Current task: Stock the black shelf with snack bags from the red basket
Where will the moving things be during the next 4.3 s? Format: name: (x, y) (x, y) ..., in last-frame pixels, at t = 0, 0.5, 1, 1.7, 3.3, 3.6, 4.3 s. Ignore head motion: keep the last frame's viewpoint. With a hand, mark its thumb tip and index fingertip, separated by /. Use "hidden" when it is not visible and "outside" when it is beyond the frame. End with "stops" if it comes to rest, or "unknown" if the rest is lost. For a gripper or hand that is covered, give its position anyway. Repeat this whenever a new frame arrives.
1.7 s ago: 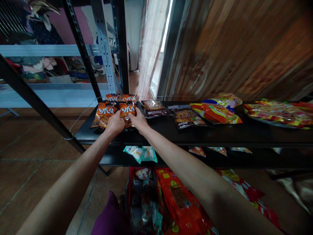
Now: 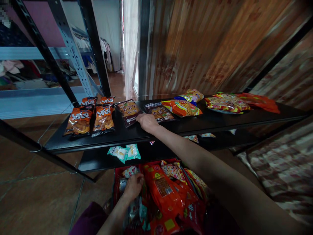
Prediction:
brown potato chip bag with checkered top: (130, 112) (138, 125) (150, 131) (136, 130) (141, 136) stops
left hand: (141, 180)/(144, 177) (142, 163)/(145, 162) (126, 146)/(138, 147) (129, 140)/(133, 136) (123, 125)/(124, 125) (125, 120)/(125, 121) (126, 120)/(125, 121)
right hand: (140, 121)/(137, 124) (159, 126)/(153, 128) (167, 119)/(168, 124) (146, 111)/(146, 111) (154, 150)/(157, 152) (153, 149)/(156, 153) (145, 155)/(147, 158)

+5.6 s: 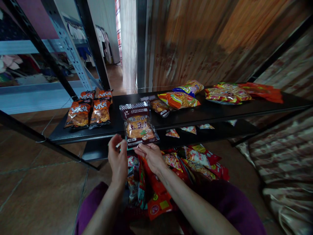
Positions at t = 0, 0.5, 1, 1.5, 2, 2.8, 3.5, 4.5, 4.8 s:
brown potato chip bag with checkered top: (139, 125) (136, 126) (133, 127) (137, 133) (138, 131) (138, 126) (139, 125) (139, 127) (122, 130)
left hand: (125, 140)/(119, 135) (129, 143)/(131, 146) (133, 144)/(135, 144) (143, 150)/(140, 152) (142, 149)/(140, 150) (140, 143)/(143, 147) (135, 141)/(136, 147) (145, 149)/(132, 131) (136, 147)/(127, 131)
right hand: (139, 144)/(141, 147) (144, 142)/(144, 143) (147, 142)/(148, 140) (152, 114)/(152, 115) (149, 108)/(151, 113) (152, 104)/(152, 109) (151, 103)/(151, 109) (146, 103)/(145, 109) (115, 126)/(117, 126)

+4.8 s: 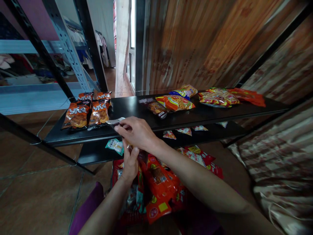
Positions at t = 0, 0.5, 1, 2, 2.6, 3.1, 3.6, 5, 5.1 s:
brown potato chip bag with checkered top: (122, 131) (131, 136) (137, 138) (136, 140) (136, 132) (139, 133) (138, 132) (150, 121) (154, 119)
left hand: (136, 147)/(127, 132) (127, 143)/(133, 138) (125, 131)/(130, 129) (119, 128)/(119, 128) (128, 133)/(133, 131) (129, 130)/(133, 129) (126, 130)/(134, 129) (130, 137)/(137, 130) (133, 138)/(135, 130)
right hand: (116, 126)/(118, 126) (156, 142)/(158, 135) (155, 152)/(156, 153) (153, 152)/(154, 154) (152, 146)/(152, 145) (146, 150)/(146, 148) (148, 151)/(149, 151) (159, 138)/(158, 128) (162, 136)/(158, 130)

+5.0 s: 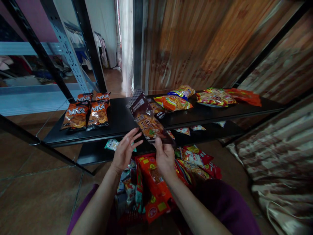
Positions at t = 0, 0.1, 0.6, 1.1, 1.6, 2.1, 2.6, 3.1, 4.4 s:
brown potato chip bag with checkered top: (148, 121) (151, 119) (140, 130) (135, 130) (133, 131) (133, 131) (133, 115) (131, 109) (126, 104)
left hand: (128, 136)/(135, 130) (131, 137)/(133, 130) (129, 139)/(128, 135) (124, 139)/(124, 139) (121, 138)/(123, 138) (124, 144)/(123, 140) (123, 127)/(121, 124) (121, 120)/(120, 116) (117, 114)/(115, 108)
right hand: (157, 138)/(155, 128) (159, 135)/(156, 130) (148, 143)/(149, 143) (146, 145)/(148, 149) (148, 145)/(150, 143) (149, 144)/(149, 144) (146, 128)/(147, 128) (143, 118)/(144, 118) (139, 114)/(139, 111)

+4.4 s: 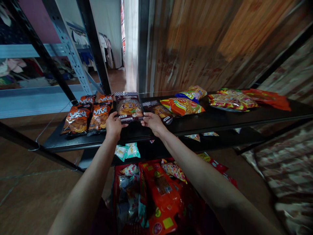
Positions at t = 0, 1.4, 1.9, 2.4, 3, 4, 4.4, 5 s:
brown potato chip bag with checkered top: (130, 108) (139, 100) stops
left hand: (120, 119)/(118, 111) (132, 107)/(130, 102) (132, 110)/(130, 103) (130, 109)/(129, 104) (130, 108)/(130, 105) (129, 109)/(131, 106) stops
right hand: (144, 118)/(144, 115) (151, 109)/(155, 101) (152, 110)/(150, 104) (151, 109)/(149, 105) (150, 109)/(148, 105) (150, 109)/(149, 107) stops

